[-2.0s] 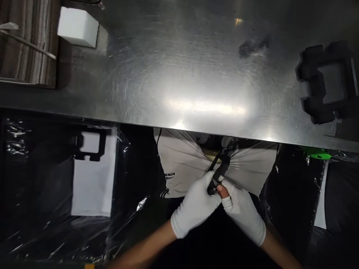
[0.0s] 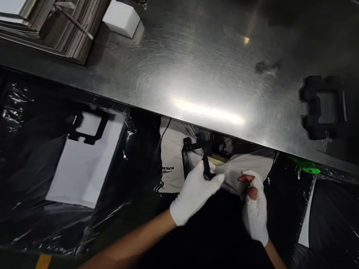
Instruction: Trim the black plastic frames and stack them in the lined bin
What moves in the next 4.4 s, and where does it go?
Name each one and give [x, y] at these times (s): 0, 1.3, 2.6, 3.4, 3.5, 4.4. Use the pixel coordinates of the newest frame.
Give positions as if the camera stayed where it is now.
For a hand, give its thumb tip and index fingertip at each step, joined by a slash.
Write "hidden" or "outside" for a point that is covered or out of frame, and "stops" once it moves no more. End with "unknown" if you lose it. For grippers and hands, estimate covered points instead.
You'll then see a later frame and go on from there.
black plastic frame: [195, 158] [196, 176] [192, 169] [169, 132] [158, 113] [207, 78]
slim metal utility knife: [247, 178] [214, 194] [215, 177] [252, 164] [258, 143] [218, 104]
left hand: [222, 173]/[215, 171] [210, 193]/[200, 193] [207, 183]/[201, 179] unknown
right hand: [249, 187]/[237, 179] [214, 196]/[217, 205] [212, 180]/[210, 181] [245, 167]/[238, 165] [254, 149]/[249, 139] [226, 111]/[221, 111]

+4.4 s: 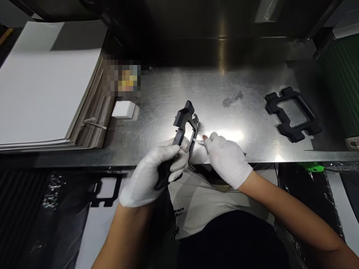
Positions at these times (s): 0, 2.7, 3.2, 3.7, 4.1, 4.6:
black plastic frame: [181, 142] [196, 210] [199, 219] [163, 226] [132, 236] [132, 235]
slim metal utility knife: [203, 143] [228, 141] stops
left hand: [183, 146]/[187, 154] [186, 267]/[206, 234] outside/[211, 242] [135, 237]/[155, 218] [88, 248]/[109, 241] [78, 255]/[110, 230]

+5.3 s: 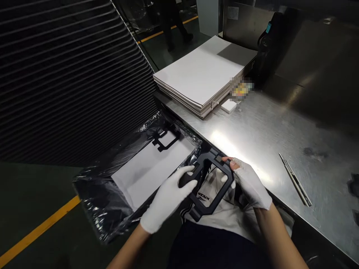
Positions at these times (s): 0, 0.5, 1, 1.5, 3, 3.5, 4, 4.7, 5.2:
black plastic frame: [208, 183] [165, 182] [175, 185] [180, 182] [184, 153] stops
black plastic frame: outside outside outside outside outside outside outside [224, 188] [239, 208]
slim metal utility knife: [296, 179] [296, 179] [296, 179] [296, 179] [296, 179] [296, 179] [296, 179] [293, 170] [279, 237]
left hand: [199, 179]/[195, 167] [187, 187]/[195, 195] [195, 196]/[201, 200] [197, 194]/[205, 198] [184, 155]/[181, 150] [185, 150]/[181, 150] unknown
right hand: [227, 159]/[221, 161] [242, 158]/[239, 158] [244, 160]/[241, 160] [245, 160]/[241, 160] [244, 159]/[241, 162] [246, 158]/[240, 160] outside [292, 177]/[289, 170] [274, 218]/[275, 220]

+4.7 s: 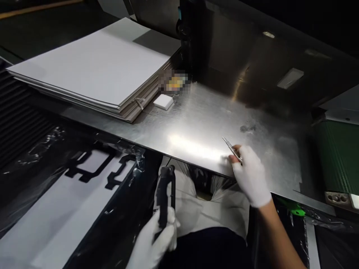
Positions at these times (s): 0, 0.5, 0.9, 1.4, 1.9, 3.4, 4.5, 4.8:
black plastic frame: [166, 198] [190, 207] [201, 202] [198, 208] [198, 205] [194, 212] [169, 204] [190, 179]
slim metal utility knife: [233, 151] [234, 212] [205, 222] [205, 221] [209, 219] [210, 238] [273, 176] [257, 165]
left hand: [178, 219]/[175, 228] [200, 241]/[197, 233] [205, 235]/[204, 235] [205, 231]/[204, 235] [208, 231]/[206, 231] [207, 236]/[197, 246] [133, 209]/[161, 235] [174, 203]/[186, 209]
right hand: [230, 158]/[228, 152] [226, 200]/[229, 200] [201, 225]/[202, 240] [201, 224]/[202, 242] [209, 224]/[213, 243] [210, 237]/[214, 261] [266, 181]/[268, 173] [257, 171]/[260, 161]

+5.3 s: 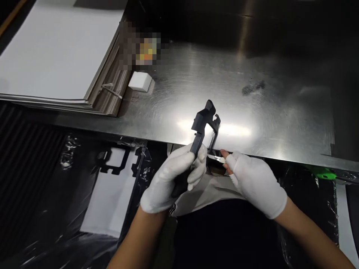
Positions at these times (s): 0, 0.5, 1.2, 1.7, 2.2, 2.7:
black plastic frame: [202, 138] [212, 136] [198, 144] [192, 152] [211, 163] [233, 168]
slim metal utility knife: [217, 158] [218, 153] [257, 132] stops
left hand: [194, 153]/[203, 164] [210, 157]/[211, 165] [160, 141]/[174, 160] [155, 155]/[170, 171] [211, 194]/[214, 188] [242, 197]/[242, 195]
right hand: [226, 162]/[226, 157] [227, 154]/[231, 160] [245, 135]/[236, 125] [235, 142]/[224, 127] [240, 165]/[233, 154] [242, 177]/[228, 162]

